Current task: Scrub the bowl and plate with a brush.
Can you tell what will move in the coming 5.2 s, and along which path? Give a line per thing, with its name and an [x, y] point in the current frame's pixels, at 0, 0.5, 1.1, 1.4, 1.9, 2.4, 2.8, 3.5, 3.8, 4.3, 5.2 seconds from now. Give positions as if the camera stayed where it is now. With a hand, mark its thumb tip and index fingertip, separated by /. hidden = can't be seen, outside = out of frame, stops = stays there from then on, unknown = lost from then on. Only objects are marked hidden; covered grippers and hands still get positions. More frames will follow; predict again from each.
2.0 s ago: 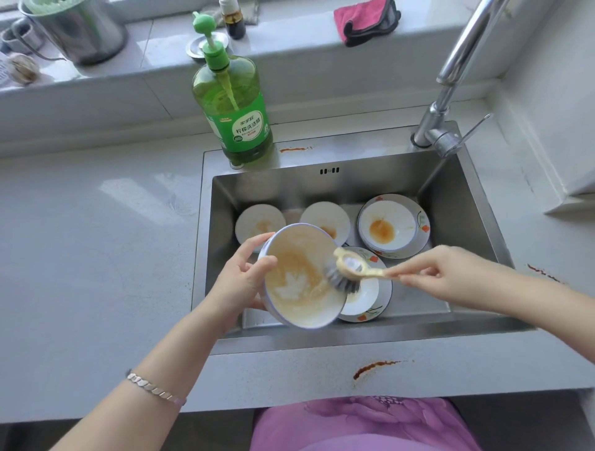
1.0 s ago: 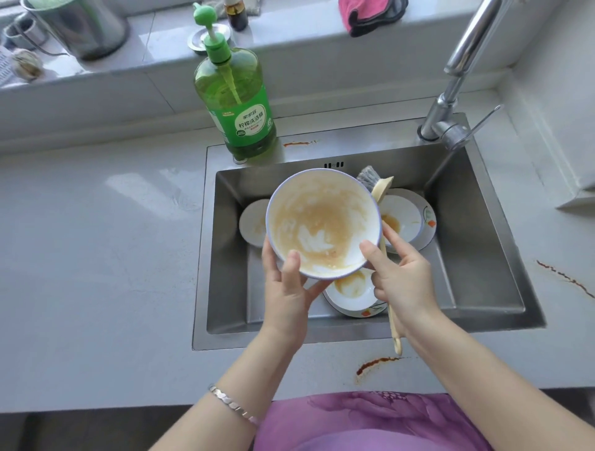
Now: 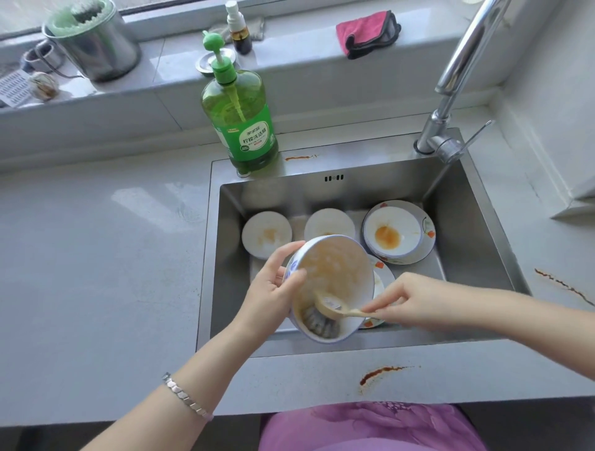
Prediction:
cream long-handled dish brush: [354, 313] [337, 311] [368, 287] [373, 282] [325, 295] [327, 286] [381, 251] [391, 269] [389, 265] [346, 265] [350, 234]
white bowl with blue rim: [330, 286] [322, 285] [317, 283] [321, 291] [327, 290] [317, 282] [306, 268] [339, 277] [338, 271] [307, 280] [302, 253]
left hand: [308, 271]/[314, 246] [299, 263]/[303, 244] [290, 275]/[291, 247] [293, 279]/[296, 252] [293, 278]/[299, 254] [284, 274]/[285, 252] [270, 263]/[275, 244] [308, 266]/[297, 237] [348, 309]/[346, 303] [311, 281]/[313, 267] [304, 246]/[302, 236]
right hand: [365, 307]/[347, 315] [350, 308]/[330, 313] [392, 288]/[353, 274] [394, 277]/[363, 271] [344, 298]/[324, 293] [341, 288]/[323, 282] [375, 260]/[373, 232] [370, 269]/[377, 243] [364, 260]/[374, 243] [368, 289]/[342, 267] [373, 255]/[352, 234]

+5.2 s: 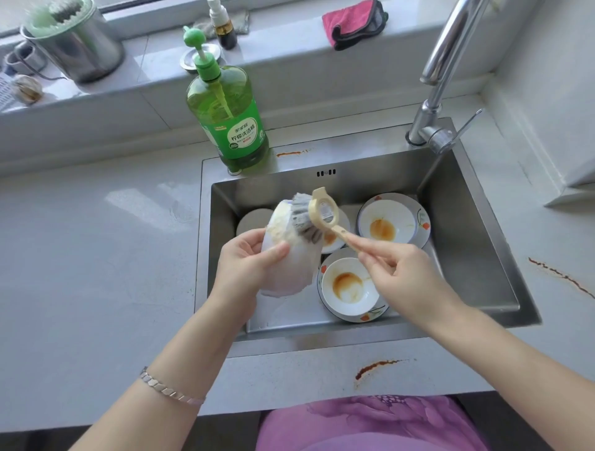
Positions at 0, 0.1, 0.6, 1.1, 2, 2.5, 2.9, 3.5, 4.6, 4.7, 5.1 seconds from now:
cream long-handled dish brush: [338, 231] [321, 246] [306, 258] [324, 236] [322, 259] [363, 273] [349, 269] [343, 252] [336, 268] [332, 252] [334, 267]
white bowl with blue rim: [290, 251] [280, 247] [265, 202] [274, 194] [270, 195] [283, 234] [276, 275] [272, 263] [274, 228] [278, 235] [274, 239]
left hand: [292, 244]/[290, 234] [277, 228]/[280, 223] [260, 191]/[258, 188] [273, 190]/[270, 186] [265, 190]/[261, 186] [261, 238]/[266, 230] [271, 277]/[275, 265] [267, 263]/[272, 252] [258, 213]/[257, 207] [262, 218]/[262, 214] [258, 222]/[259, 218]
right hand: [362, 251]/[341, 230] [343, 274]/[317, 246] [325, 285]/[302, 253] [335, 263]/[318, 230] [331, 280]/[318, 248] [371, 280]/[357, 264] [363, 275]/[345, 258] [361, 260]/[339, 243] [349, 281]/[332, 259] [345, 268]/[330, 244] [346, 281]/[328, 259]

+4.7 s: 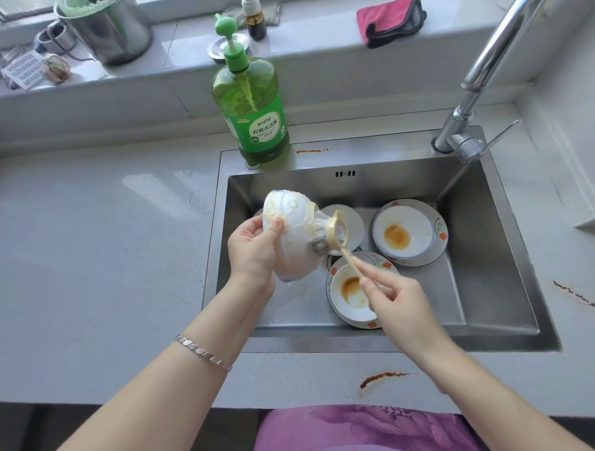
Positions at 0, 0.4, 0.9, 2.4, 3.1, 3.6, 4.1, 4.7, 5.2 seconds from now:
cream long-handled dish brush: [350, 259] [350, 273] [367, 264] [416, 287] [405, 264] [396, 221] [328, 279] [328, 293] [344, 267]
white bowl with blue rim: [294, 235] [289, 238] [281, 236] [269, 225] stops
plain white bowl: [353, 293] [353, 293] [353, 293] [359, 295] [347, 268] [315, 254] [325, 269] [325, 265] [312, 264]
left hand: [280, 217]/[280, 213] [275, 220]/[277, 216] [277, 227]/[275, 224] [333, 297]/[339, 284] [310, 285]/[315, 251] [294, 269]/[286, 232] [308, 283]/[293, 240] [311, 280]/[296, 233] [300, 279]/[281, 235]
right hand: [362, 276]/[348, 250] [361, 289]/[344, 265] [375, 274]/[360, 261] [424, 300]/[412, 282] [385, 272]/[389, 235] [402, 236]/[391, 214] [351, 284]/[320, 275] [352, 304]/[320, 291] [363, 278]/[336, 270]

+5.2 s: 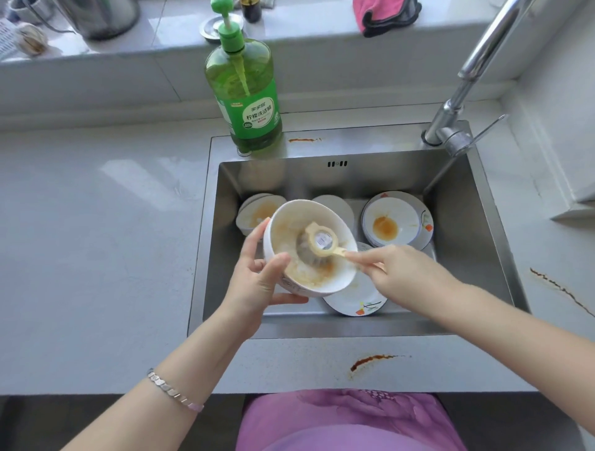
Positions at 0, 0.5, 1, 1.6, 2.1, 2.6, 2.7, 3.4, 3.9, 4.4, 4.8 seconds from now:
cream long-handled dish brush: [340, 252] [311, 269] [331, 277] [318, 268] [334, 290] [351, 281] [350, 266] [370, 256] [363, 254] [323, 272] [339, 292]
plain white bowl: [310, 248] [313, 251] [304, 248] [310, 235] [306, 251] [306, 259] [312, 268] [315, 251] [313, 222] [307, 234] [314, 263]
left hand: [299, 262]/[278, 220] [299, 262]/[283, 219] [292, 257]/[277, 219] [287, 242]/[280, 203] [285, 249]/[281, 214] [286, 253]/[285, 220] [295, 262]/[294, 228] [287, 221]/[299, 207] [302, 246]/[268, 208] [286, 234]/[277, 200] [293, 253]/[293, 222]
right hand: [358, 263]/[332, 255] [339, 281]/[312, 270] [348, 285]/[319, 275] [332, 276]/[309, 262] [345, 293]/[321, 287] [366, 279]/[341, 281] [372, 261]/[346, 266] [354, 265]/[362, 225] [342, 254]/[358, 224] [339, 273]/[316, 267] [353, 285]/[332, 284]

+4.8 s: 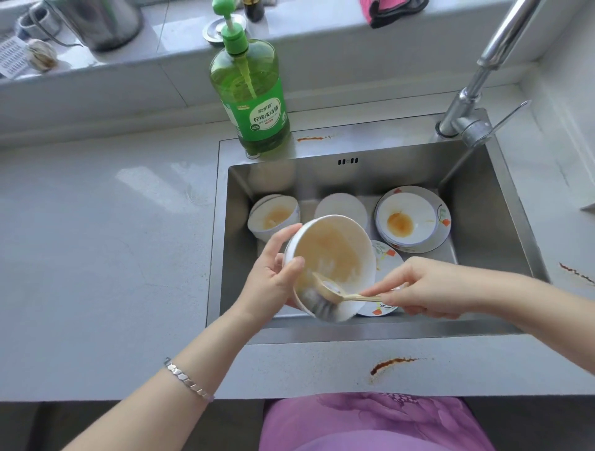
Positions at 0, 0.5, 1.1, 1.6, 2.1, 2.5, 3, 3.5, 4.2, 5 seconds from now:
cream long-handled dish brush: [356, 298] [356, 290] [367, 288] [358, 294] [344, 244] [349, 239] [359, 253] [342, 257] [392, 252] [395, 231]
plain white bowl: [329, 268] [316, 255] [322, 264] [320, 258] [337, 265] [341, 267] [341, 272] [345, 283] [324, 248] [343, 250]
left hand: [307, 258]/[305, 226] [294, 251]/[291, 220] [302, 255]/[300, 227] [300, 249]/[298, 220] [305, 253]/[309, 237] [308, 256]/[308, 242] [309, 262]/[310, 245] [316, 271]/[320, 247] [289, 255]/[288, 235] [344, 273]/[339, 274]
right hand: [371, 290]/[349, 290] [372, 292]/[346, 289] [380, 291]/[356, 287] [381, 297]/[345, 290] [377, 268]/[349, 254] [374, 258]/[349, 240] [377, 269]/[353, 251] [363, 276]/[339, 260] [382, 255]/[380, 233] [393, 233]/[392, 220]

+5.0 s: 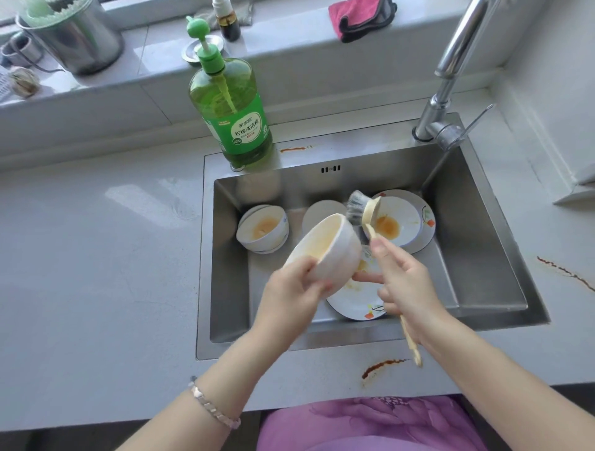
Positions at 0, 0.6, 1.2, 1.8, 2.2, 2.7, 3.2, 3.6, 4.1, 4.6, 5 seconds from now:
cream long-handled dish brush: [373, 234] [352, 253] [332, 253] [363, 238] [333, 255] [327, 243] [317, 250] [305, 254] [334, 238] [336, 251] [352, 277]
plain white bowl: [324, 256] [300, 261] [290, 264] [286, 227] [270, 209] [273, 215] [277, 242] [253, 200] [267, 206] [272, 206] [297, 204]
left hand: [327, 278]/[322, 279] [300, 267]/[301, 255] [291, 265]/[292, 251] [273, 224]/[270, 218] [268, 207]/[265, 199] [276, 215]/[269, 211] [274, 229]/[271, 226] [254, 195]/[245, 196] [276, 203]/[266, 201] [275, 203]/[266, 202] [282, 205]/[278, 199]
right hand: [370, 236]/[370, 224] [373, 270]/[346, 251] [357, 269]/[329, 249] [372, 241]/[355, 226] [345, 268]/[330, 242] [340, 267]/[320, 239] [336, 274]/[309, 245] [321, 279]/[299, 247] [339, 255]/[323, 225] [347, 270]/[336, 239] [355, 286]/[344, 269]

